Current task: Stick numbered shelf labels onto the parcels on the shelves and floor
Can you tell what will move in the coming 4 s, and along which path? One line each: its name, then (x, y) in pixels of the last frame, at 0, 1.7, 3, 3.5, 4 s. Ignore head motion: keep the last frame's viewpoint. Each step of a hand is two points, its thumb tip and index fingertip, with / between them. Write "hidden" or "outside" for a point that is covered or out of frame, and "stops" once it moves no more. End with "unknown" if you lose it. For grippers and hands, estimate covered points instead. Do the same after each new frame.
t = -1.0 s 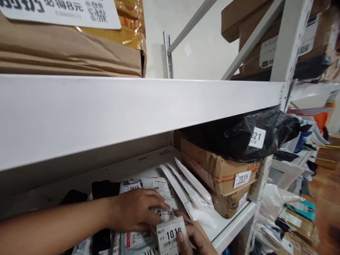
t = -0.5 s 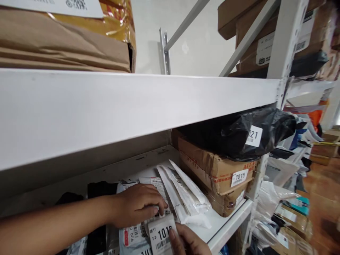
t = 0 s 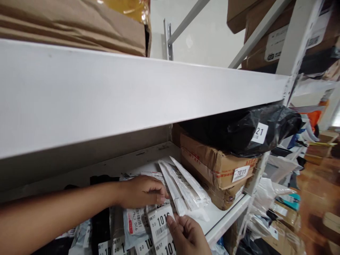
strip of numbered labels: hidden outside (201, 243) (217, 252) (206, 238)
white plastic mailer: (171, 188) (179, 197) (174, 172) (188, 210) (188, 210)
translucent white mailer: (182, 186) (182, 186) (182, 186) (190, 192) (176, 172)
left hand: (162, 201)/(162, 207) (165, 204)/(180, 198) (186, 198)/(183, 196) (184, 192)/(190, 186) (197, 201)/(193, 195)

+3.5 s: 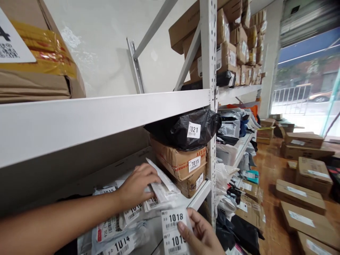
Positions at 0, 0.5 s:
strip of numbered labels: (175, 232) (171, 225)
translucent white mailer: (160, 190) (148, 174)
left hand: (155, 191)/(160, 185) (165, 196)/(164, 192)
right hand: (178, 223)/(178, 225) (166, 198)/(166, 205)

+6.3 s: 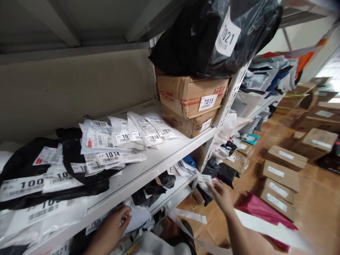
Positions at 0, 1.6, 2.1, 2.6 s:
strip of numbered labels: (206, 184) (166, 202) (162, 199) (151, 199)
small black plastic parcel: (150, 191) (150, 188) (152, 186) (150, 183)
left hand: (129, 218)/(133, 217) (148, 188)/(155, 179) (152, 183)/(152, 182) (147, 184)/(152, 178)
right hand: (208, 183)/(209, 185) (167, 195)/(164, 194) (161, 188)/(158, 185) (150, 188)/(148, 179)

